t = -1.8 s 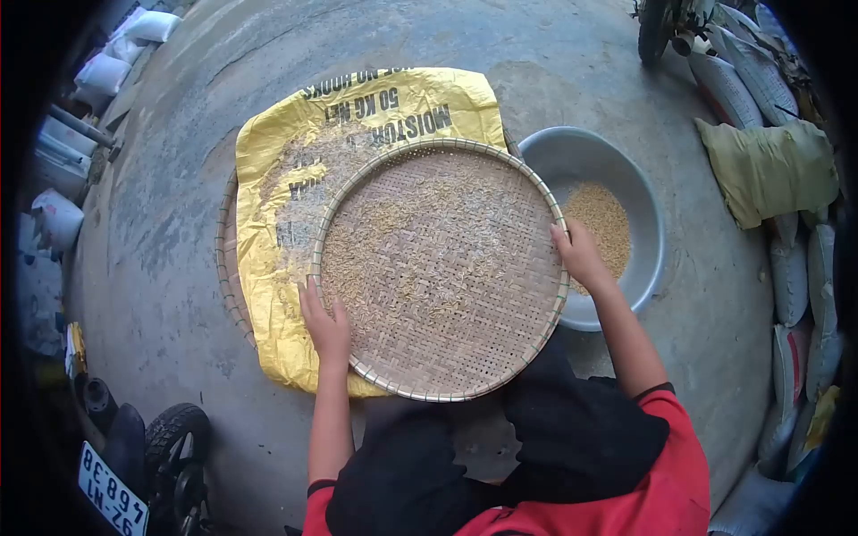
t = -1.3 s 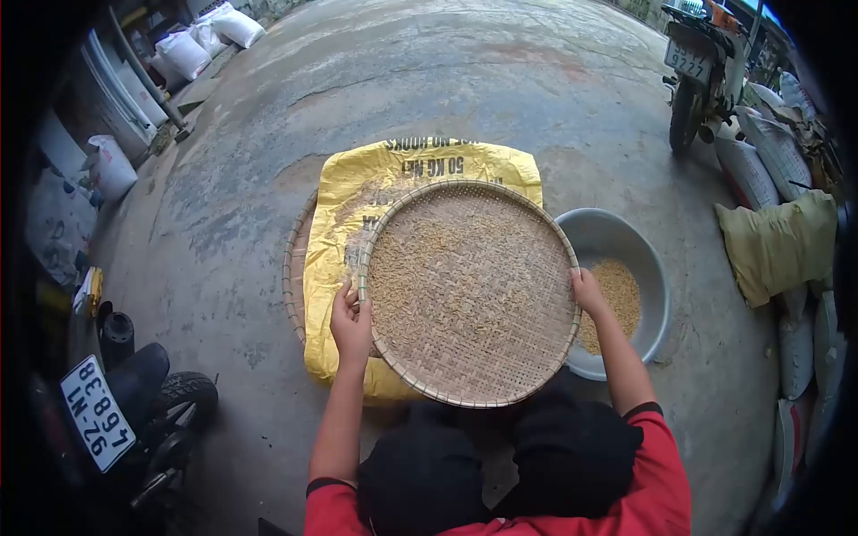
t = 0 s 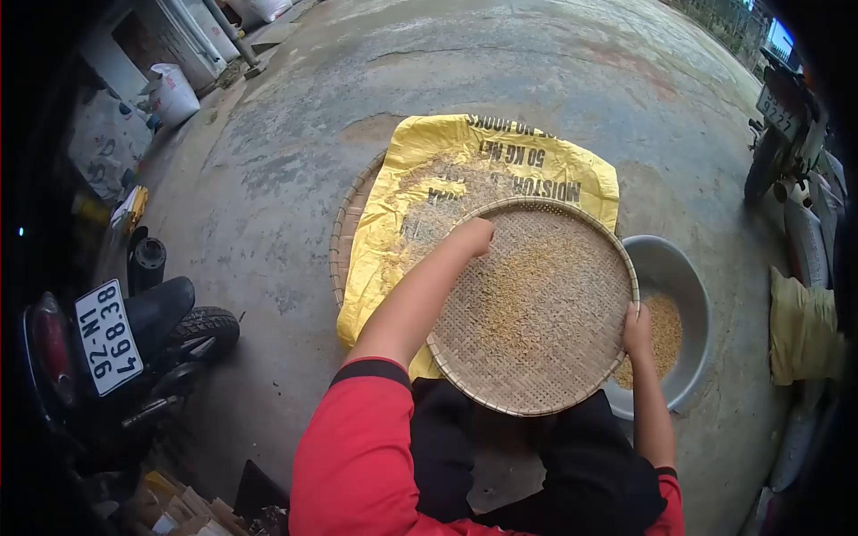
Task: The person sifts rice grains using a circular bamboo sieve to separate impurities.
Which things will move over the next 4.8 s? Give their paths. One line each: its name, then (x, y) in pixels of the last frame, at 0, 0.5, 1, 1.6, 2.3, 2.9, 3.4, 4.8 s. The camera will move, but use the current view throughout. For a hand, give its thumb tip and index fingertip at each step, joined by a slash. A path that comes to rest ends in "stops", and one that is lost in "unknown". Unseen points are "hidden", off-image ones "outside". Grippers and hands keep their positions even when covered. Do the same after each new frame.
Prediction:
left hand: (483, 252)/(486, 241) (478, 249)/(474, 244) (486, 249)/(477, 247) (521, 220)/(523, 214) (483, 235)/(478, 233) (569, 229)/(572, 227) (474, 272)/(473, 265) (490, 283)/(490, 281)

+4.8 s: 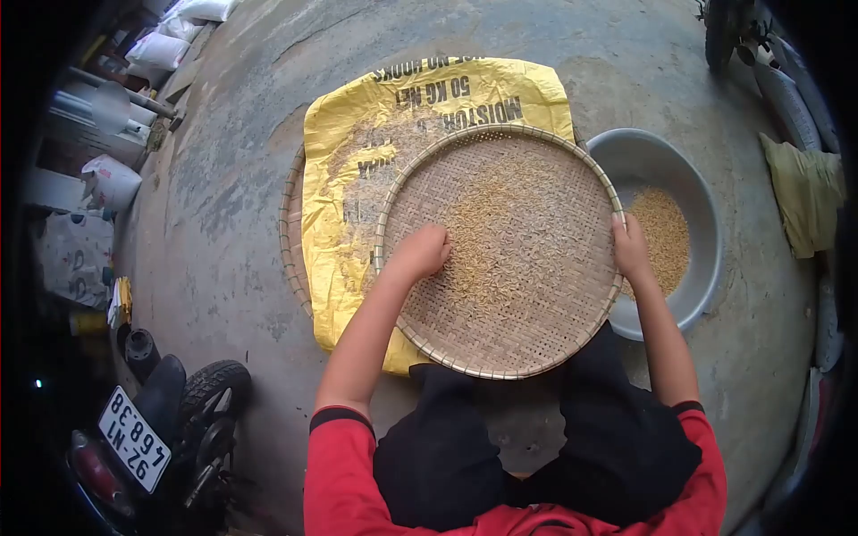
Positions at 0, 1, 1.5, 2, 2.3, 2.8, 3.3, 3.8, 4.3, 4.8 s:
left hand: (447, 242)/(447, 239) (447, 249)/(439, 241) (445, 248)/(440, 242) (576, 208)/(586, 187) (478, 227)/(480, 217) (435, 259)/(433, 252) (442, 258)/(439, 253) (471, 231)/(471, 226) (431, 239)/(424, 235) (432, 252)/(426, 250)
right hand: (614, 215)/(613, 222) (612, 214)/(611, 228) (613, 215)/(612, 225) (614, 215)/(613, 222) (612, 215)/(610, 226) (613, 214)/(611, 226) (613, 214)/(613, 228) (612, 214)/(612, 225) (612, 214)/(611, 225) (635, 209)/(618, 218)

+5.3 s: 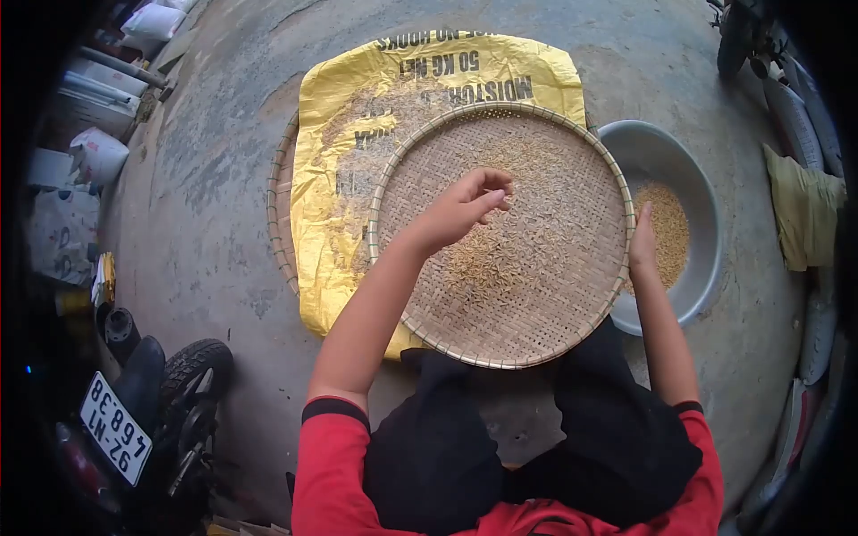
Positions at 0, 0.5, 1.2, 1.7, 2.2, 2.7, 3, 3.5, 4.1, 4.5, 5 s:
left hand: (495, 200)/(502, 187) (429, 256)/(423, 242) (430, 252)/(422, 246) (432, 248)/(428, 242) (436, 241)/(429, 234) (608, 150)/(606, 141) (479, 185)/(473, 182) (429, 212)/(424, 204) (432, 212)/(429, 206) (434, 210)/(430, 203) (482, 178)/(484, 174)

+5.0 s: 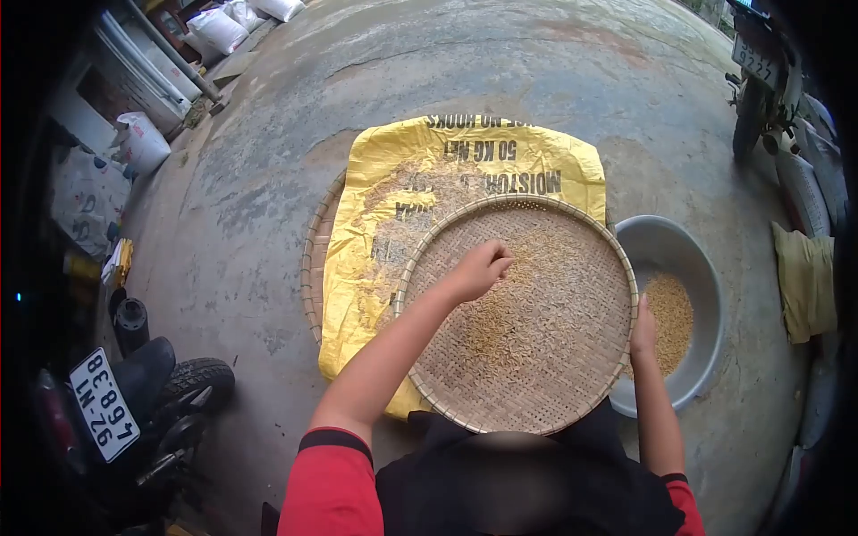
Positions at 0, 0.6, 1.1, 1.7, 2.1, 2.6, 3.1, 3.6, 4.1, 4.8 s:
left hand: (508, 267)/(510, 263) (479, 298)/(480, 288) (481, 299)/(479, 294) (589, 243)/(597, 226) (486, 294)/(486, 286) (486, 295)/(486, 293) (488, 296)/(487, 291) (489, 295)/(486, 291) (524, 292)/(517, 288) (472, 265)/(471, 257)

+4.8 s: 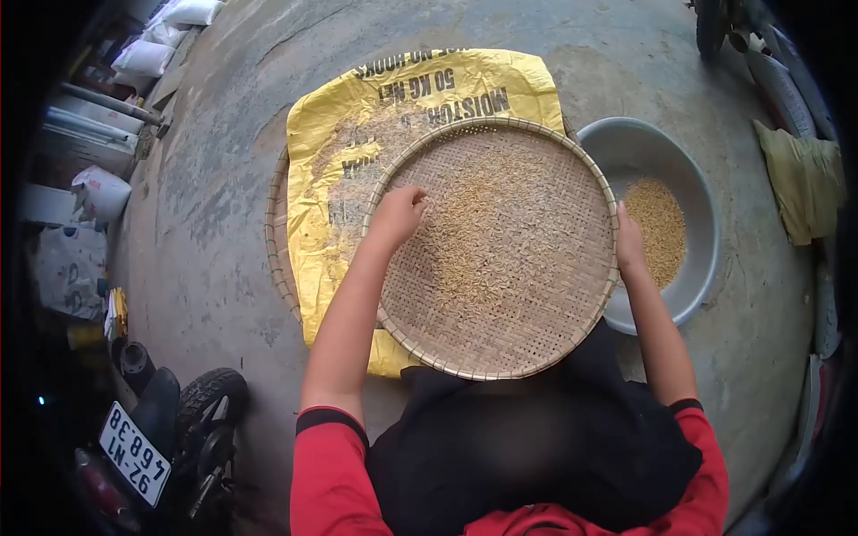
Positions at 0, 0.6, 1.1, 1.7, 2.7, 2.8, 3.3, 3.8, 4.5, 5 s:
left hand: (427, 204)/(424, 197) (427, 222)/(423, 216) (434, 225)/(430, 220) (439, 215)/(439, 211) (437, 230)/(432, 226) (436, 229)/(432, 226) (523, 173)/(518, 155) (455, 209)/(453, 208) (443, 224)/(431, 226) (444, 226)/(433, 229)

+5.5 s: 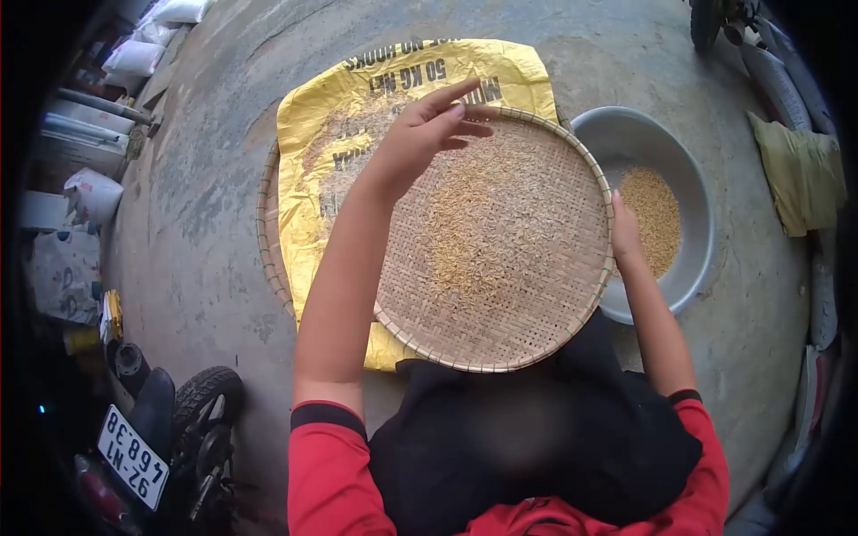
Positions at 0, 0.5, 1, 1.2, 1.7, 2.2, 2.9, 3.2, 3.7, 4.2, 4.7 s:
left hand: (464, 109)/(475, 83) (434, 224)/(426, 218) (439, 214)/(434, 210) (513, 150)/(528, 131) (424, 226)/(419, 213) (427, 228)/(424, 221) (481, 185)/(486, 166) (471, 192)/(474, 171) (443, 252)/(438, 242) (486, 224)/(479, 221) (454, 217)/(451, 212)

